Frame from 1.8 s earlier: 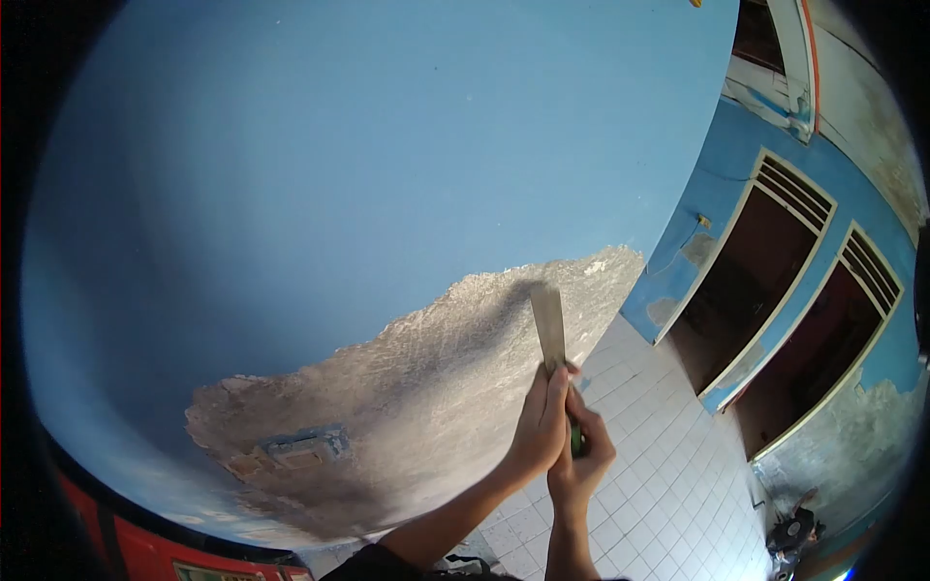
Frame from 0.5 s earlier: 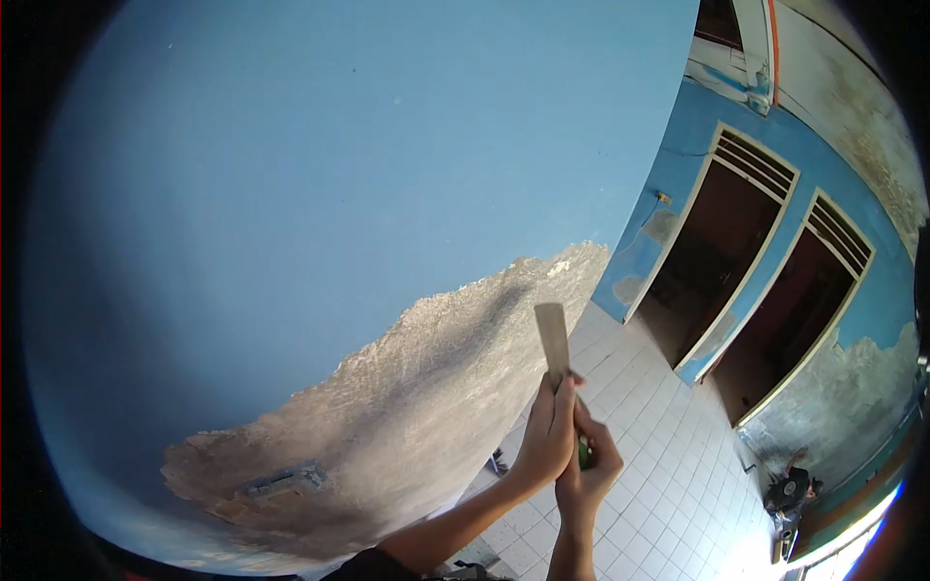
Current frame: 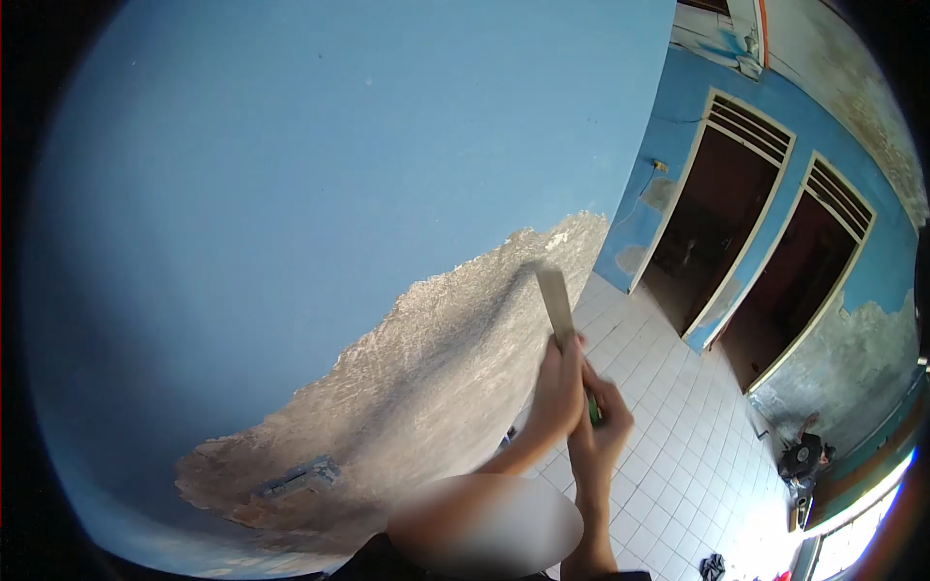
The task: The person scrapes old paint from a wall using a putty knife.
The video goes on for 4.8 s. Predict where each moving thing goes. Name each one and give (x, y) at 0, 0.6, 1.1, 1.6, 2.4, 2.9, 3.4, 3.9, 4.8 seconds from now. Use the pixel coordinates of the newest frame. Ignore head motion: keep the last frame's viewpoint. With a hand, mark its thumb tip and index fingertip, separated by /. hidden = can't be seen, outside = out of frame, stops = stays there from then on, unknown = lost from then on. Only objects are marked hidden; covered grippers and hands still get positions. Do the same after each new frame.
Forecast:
putty knife with green and black handle: (567, 340) (574, 301) (581, 313) (587, 327) (558, 332) (548, 370) (527, 424) (529, 451) (531, 508)
left hand: (573, 336)/(584, 340) (585, 301)/(597, 308) (589, 310)/(595, 319) (594, 320)/(601, 333) (567, 320)/(576, 330) (560, 355)/(570, 366) (533, 420)/(518, 403) (374, 570)/(380, 572) (349, 571)/(350, 566)
right hand: (577, 391)/(582, 368) (584, 354)/(586, 334) (594, 359)/(595, 341) (600, 380)/(602, 361) (568, 388)/(576, 364) (558, 424)/(565, 404) (537, 459)/(547, 440) outside (600, 467)/(583, 470)

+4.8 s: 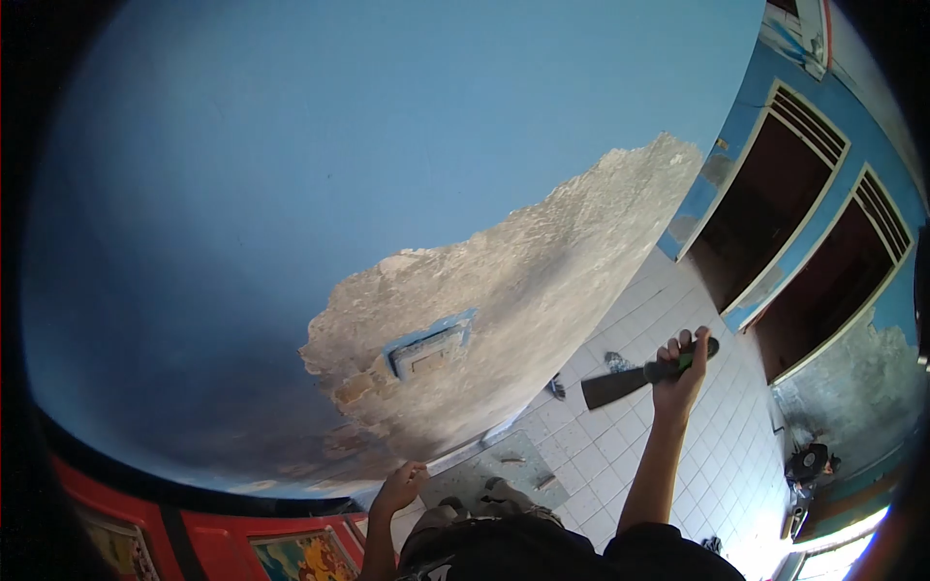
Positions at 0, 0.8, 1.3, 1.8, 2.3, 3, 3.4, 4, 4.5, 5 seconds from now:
putty knife with green and black handle: (650, 373) (718, 228) (687, 213) (673, 216) (653, 223) (650, 239) (648, 256) (592, 269) (615, 289) (560, 297)
left hand: (424, 474)/(423, 469) (422, 477)/(417, 475) (467, 486)/(458, 486) (481, 524)/(468, 524) (484, 537)/(477, 539) (490, 536)/(480, 532) (493, 539)/(482, 536) (500, 538)/(490, 538) (588, 536)/(574, 518) (744, 563)/(759, 526)
right hand: (709, 333)/(695, 336) (802, 268)/(772, 277) (775, 241)/(749, 256) (764, 248)/(729, 259) (740, 243)/(709, 254) (738, 275)/(710, 279) (714, 282)/(685, 287) (697, 294)/(657, 307) (707, 318)/(662, 327) (682, 300)/(641, 313)

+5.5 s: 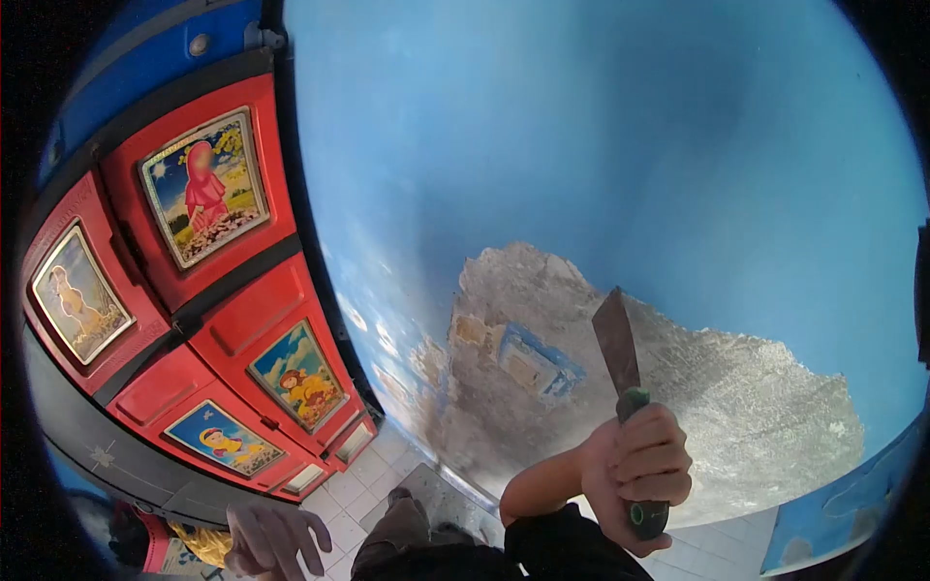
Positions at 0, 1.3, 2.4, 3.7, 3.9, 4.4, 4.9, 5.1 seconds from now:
putty knife with green and black handle: (631, 397) (622, 384) (519, 386) (513, 322) (487, 311) (505, 380) (501, 371) (506, 325)
left hand: (248, 571)/(281, 565) (316, 542)/(342, 531) (508, 379)/(527, 378) (500, 323)/(526, 331) (473, 310)/(500, 321) (495, 372)/(517, 382) (488, 353)/(510, 362) (493, 324)/(513, 336)
right hand: (674, 541)/(636, 493) (667, 517)/(634, 485) (529, 414)/(510, 415) (525, 366)/(516, 339) (497, 359)/(483, 342) (512, 413)/(500, 397) (504, 395)/(487, 385) (515, 369)/(504, 349)

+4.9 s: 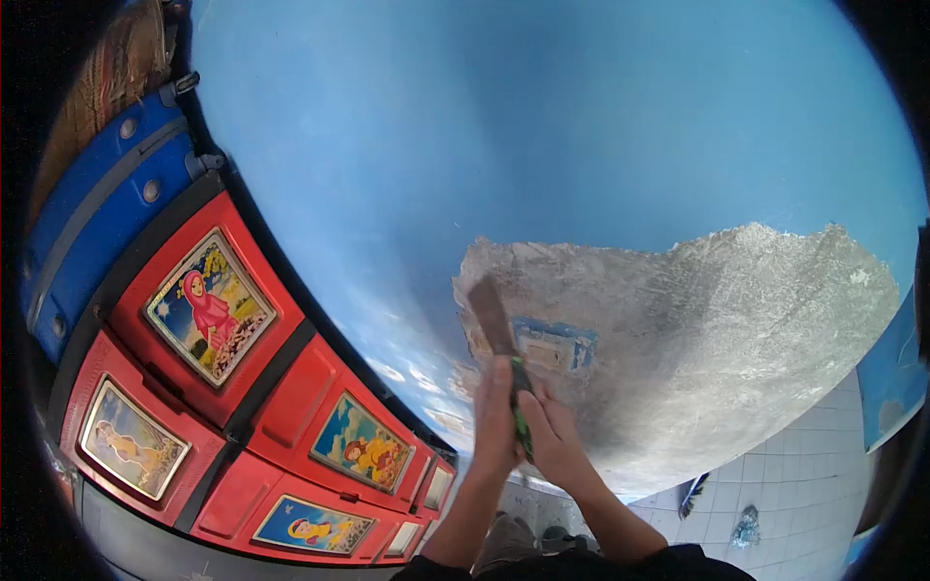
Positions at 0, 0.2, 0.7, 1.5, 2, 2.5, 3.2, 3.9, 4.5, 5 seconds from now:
putty knife with green and black handle: (510, 362) (498, 321) (453, 284) (493, 305) (514, 417) (571, 355) (586, 356) (569, 338) (557, 361) (543, 335)
left hand: (491, 350)/(517, 351) (486, 324)/(510, 327) (441, 290)/(475, 288) (473, 297)/(501, 302) (508, 404)/(522, 408) (556, 351)/(578, 362) (577, 354)/(598, 373) (558, 339)/(580, 358) (541, 346)/(561, 363) (527, 332)/(550, 352)
right hand: (519, 380)/(505, 379) (518, 354)/(507, 341) (478, 326)/(470, 319) (506, 327)/(494, 321) (518, 428)/(502, 437) (568, 380)/(560, 367) (587, 381)/(568, 381) (563, 368)/(545, 373) (552, 370)/(539, 367) (540, 356)/(530, 356)

